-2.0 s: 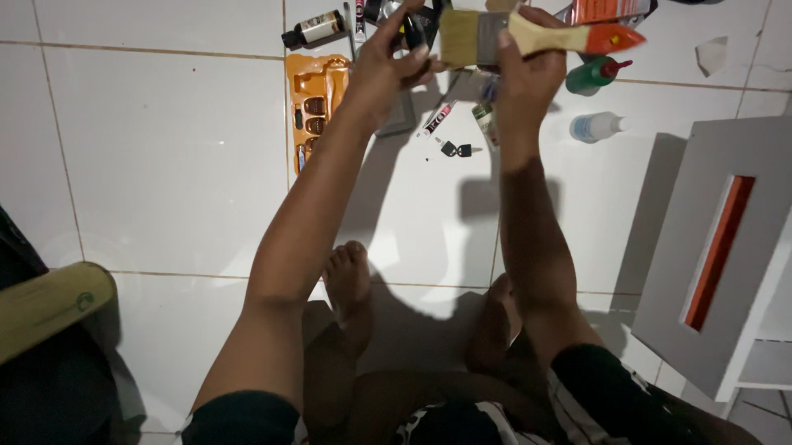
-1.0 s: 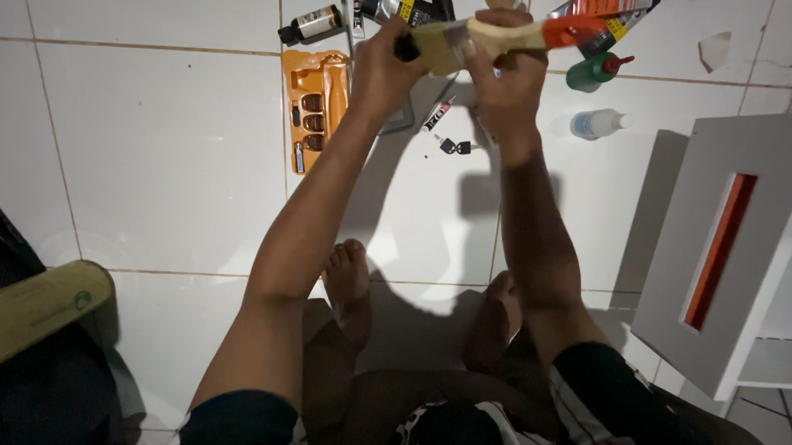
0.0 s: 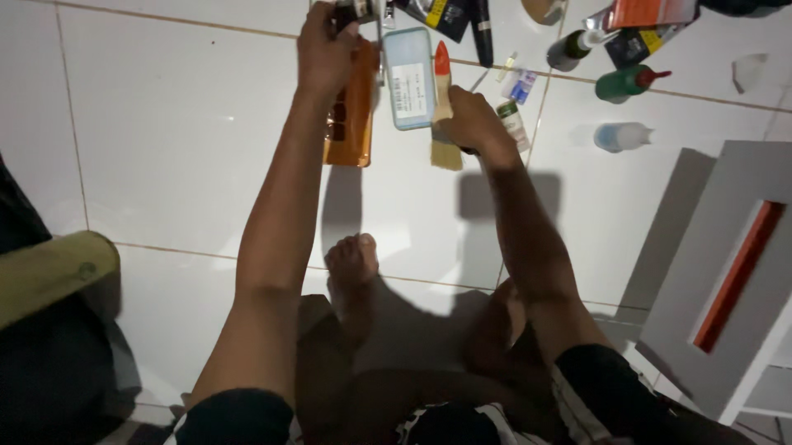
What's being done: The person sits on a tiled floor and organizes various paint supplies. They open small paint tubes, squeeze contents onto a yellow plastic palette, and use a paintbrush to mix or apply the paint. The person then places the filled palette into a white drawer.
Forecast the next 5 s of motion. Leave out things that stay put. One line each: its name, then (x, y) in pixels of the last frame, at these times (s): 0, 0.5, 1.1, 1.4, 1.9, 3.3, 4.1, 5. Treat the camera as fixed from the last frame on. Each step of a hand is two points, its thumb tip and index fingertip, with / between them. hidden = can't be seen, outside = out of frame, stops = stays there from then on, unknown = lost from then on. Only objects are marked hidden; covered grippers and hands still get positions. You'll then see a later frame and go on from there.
paintbrush with orange-tipped wooden handle: (443, 105) (430, 108) (430, 108) (430, 108) (430, 108) (430, 108) (436, 118) (590, 59)
small black trimmer head: (342, 17) (343, 76) (333, 58) (329, 57) (320, 55) (326, 70) stops
orange plastic tray: (350, 109) (350, 109) (341, 96) (340, 96) (338, 95) (343, 99) (332, 102) (332, 102)
black electric trimmer body: (481, 27) (481, 27) (481, 27) (481, 27) (481, 27) (459, 6) (397, 65) (425, 75)
left hand: (354, 27)/(344, 13) (347, 83)/(348, 55) (324, 72)/(319, 62) (330, 69)/(322, 72) (334, 62)/(320, 78) (320, 64)/(312, 68) (411, 31)/(425, 33) (442, 53)/(445, 35)
right hand: (439, 126)/(448, 103) (371, 76)/(376, 43) (357, 59)/(361, 45) (352, 55)/(360, 45) (348, 54)/(361, 52) (467, 17)/outside (439, 94)/(449, 78) (589, 31)/(595, 32)

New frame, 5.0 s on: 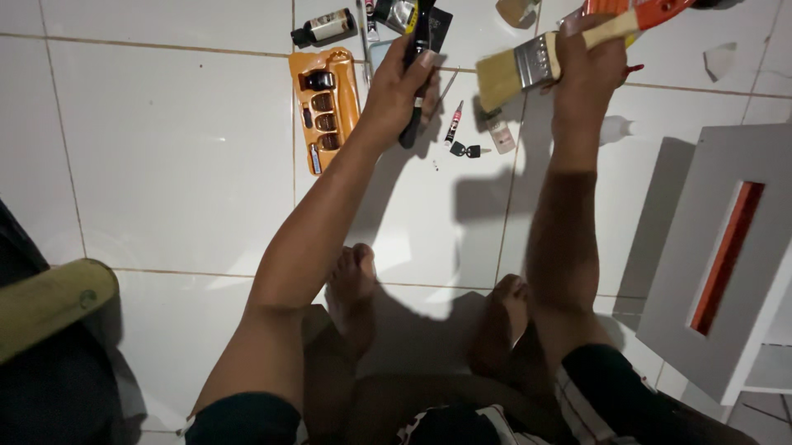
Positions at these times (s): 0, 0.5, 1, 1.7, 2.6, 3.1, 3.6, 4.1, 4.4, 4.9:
paintbrush with orange-tipped wooden handle: (575, 49) (574, 41) (566, 37) (541, 29) (533, 31) (551, 31) (536, 46) (540, 38) (550, 32) (533, 41)
black electric trimmer body: (418, 77) (424, 79) (421, 82) (421, 93) (415, 97) (414, 65) (417, 67) (417, 63) stops
left hand: (429, 55)/(430, 38) (437, 57)/(441, 48) (436, 57)/(434, 46) (446, 75)/(437, 35) (430, 72)/(427, 42) (424, 79)/(421, 39) (414, 77)/(423, 46) (418, 75)/(423, 46) stops
right hand: (569, 24)/(574, 25) (575, 24)/(564, 21) (554, 33)/(562, 13) (518, 38)/(529, 18) (524, 36)/(528, 25) (538, 29)/(539, 27) (539, 29)/(541, 42) (547, 17)/(552, 38) (566, 2)/(568, 30) (555, 12)/(559, 23)

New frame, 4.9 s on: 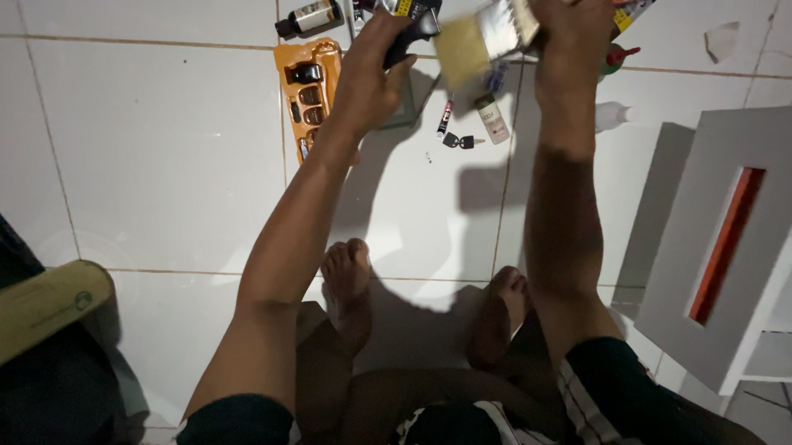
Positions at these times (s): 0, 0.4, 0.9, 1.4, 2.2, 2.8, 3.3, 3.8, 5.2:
paintbrush with orange-tipped wooden handle: (522, 22) (516, 5) (445, 113) (434, 116) stops
black electric trimmer body: (402, 44) (401, 44) (374, 68) (383, 86) (386, 73) (381, 67) (352, 75) stops
left hand: (411, 58)/(406, 22) (414, 58)/(406, 24) (396, 43)/(390, 24) (362, 31)/(386, 38) (367, 27)/(395, 32) (301, 21)/(308, 24) (316, 84)/(295, 71) stops
right hand: outside/(551, 3) outside/(543, 0) (434, 110)/(444, 116) (401, 76)/(398, 93) (395, 69)/(383, 82) (376, 77)/(382, 69) (339, 86)/(359, 79) (337, 91)/(360, 77) (340, 93)/(359, 68)

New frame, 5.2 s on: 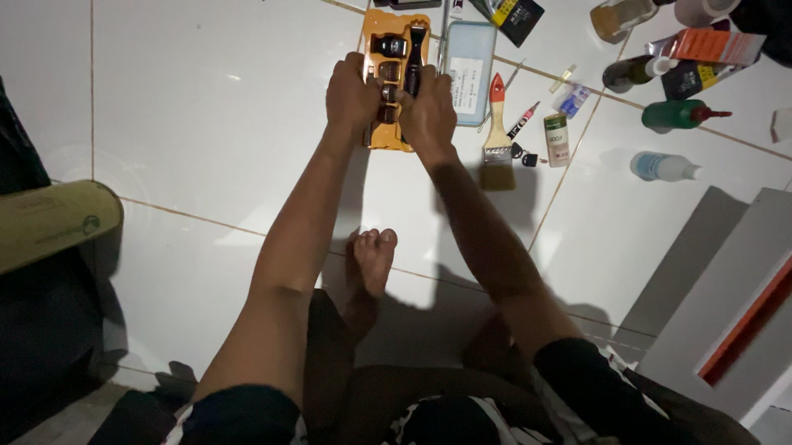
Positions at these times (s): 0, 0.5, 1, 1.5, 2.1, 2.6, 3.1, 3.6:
small black trimmer head: (389, 46) (398, 45) hidden hidden outside outside outside hidden
orange plastic tray: (394, 82) (401, 80) (623, 56) outside outside outside outside outside
black electric trimmer body: (412, 77) (416, 85) (554, 49) outside outside outside outside outside
left hand: (381, 78)/(364, 64) (377, 70)/(371, 55) outside outside outside outside outside outside
right hand: (399, 93)/(423, 73) (411, 86)/(431, 71) (583, 36)/(596, 15) outside outside outside outside outside

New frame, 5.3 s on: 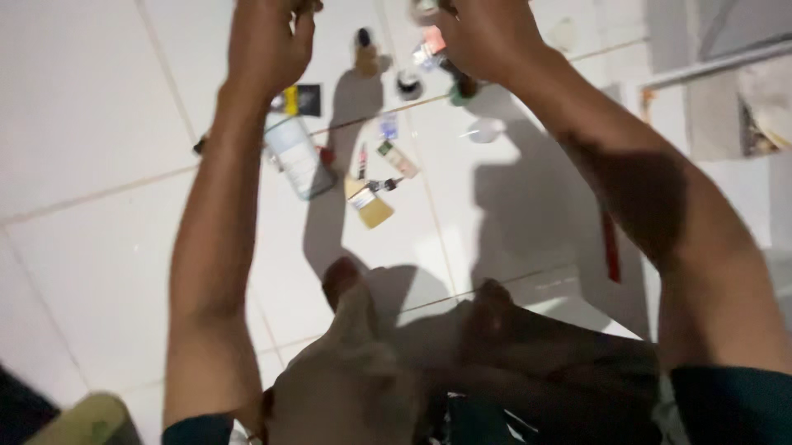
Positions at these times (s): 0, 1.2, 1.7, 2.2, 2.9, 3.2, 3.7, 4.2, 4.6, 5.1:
paintbrush with orange-tipped wooden handle: (354, 189) (354, 189) (354, 189) (354, 189) (354, 189) (354, 189) (354, 189) (360, 176) (410, 82) outside
phone case with blue lining and colorful back: (299, 157) (334, 112) (345, 91) (352, 104) (363, 77) (369, 76) (343, 46) (348, 38) (353, 29) (372, 43)
clear plastic sleeve with barcode label: (301, 161) (329, 112) (336, 84) (339, 93) (343, 53) (399, 48) (377, 116) (377, 108) stops
left hand: (311, 13)/(317, 3) (326, 82)/(318, 86) (330, 67)/(336, 69) (333, 60)/(338, 56) (349, 27)/(355, 19) (363, 28)/(359, 16) (314, 29)/(315, 19) (294, 24)/(304, 17) (304, 12)/outside (326, 17)/(334, 3)

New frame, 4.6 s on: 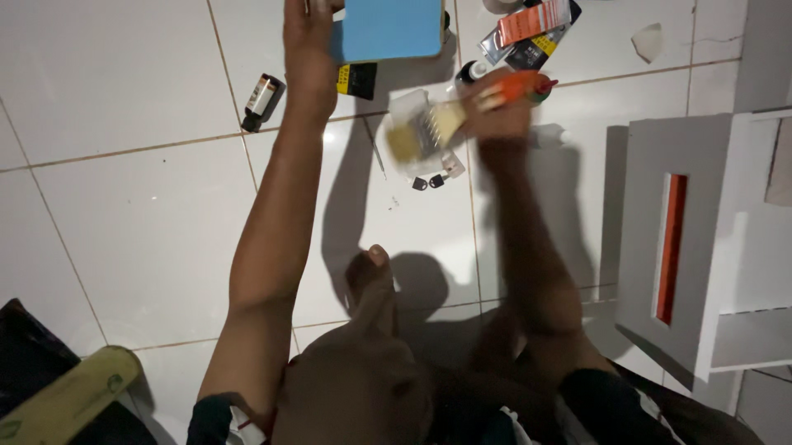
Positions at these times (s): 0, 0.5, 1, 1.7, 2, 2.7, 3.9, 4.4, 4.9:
paintbrush with orange-tipped wooden handle: (460, 114) (480, 30) (532, 39) (454, 56) (455, 48) (478, 67) (419, 106) (476, 91) (539, 46)
phone case with blue lining and colorful back: (386, 27) (408, 44) (392, 29) (383, 33) (388, 24) (408, 48) (384, 51) (391, 43) (398, 62)
left hand: outside (350, 2)/outside (352, 4)/outside (343, 2)/outside outside outside (369, 1)/outside (357, 1)/outside (373, 21)/(414, 12)
right hand: (453, 100)/(467, 88) (482, 40)/(483, 28) (502, 36)/(503, 30) (429, 78)/(425, 65) (428, 77)/(428, 62) (448, 67)/(446, 54) (401, 101)/(405, 73) (480, 75)/(467, 61) (474, 60)/(479, 44)

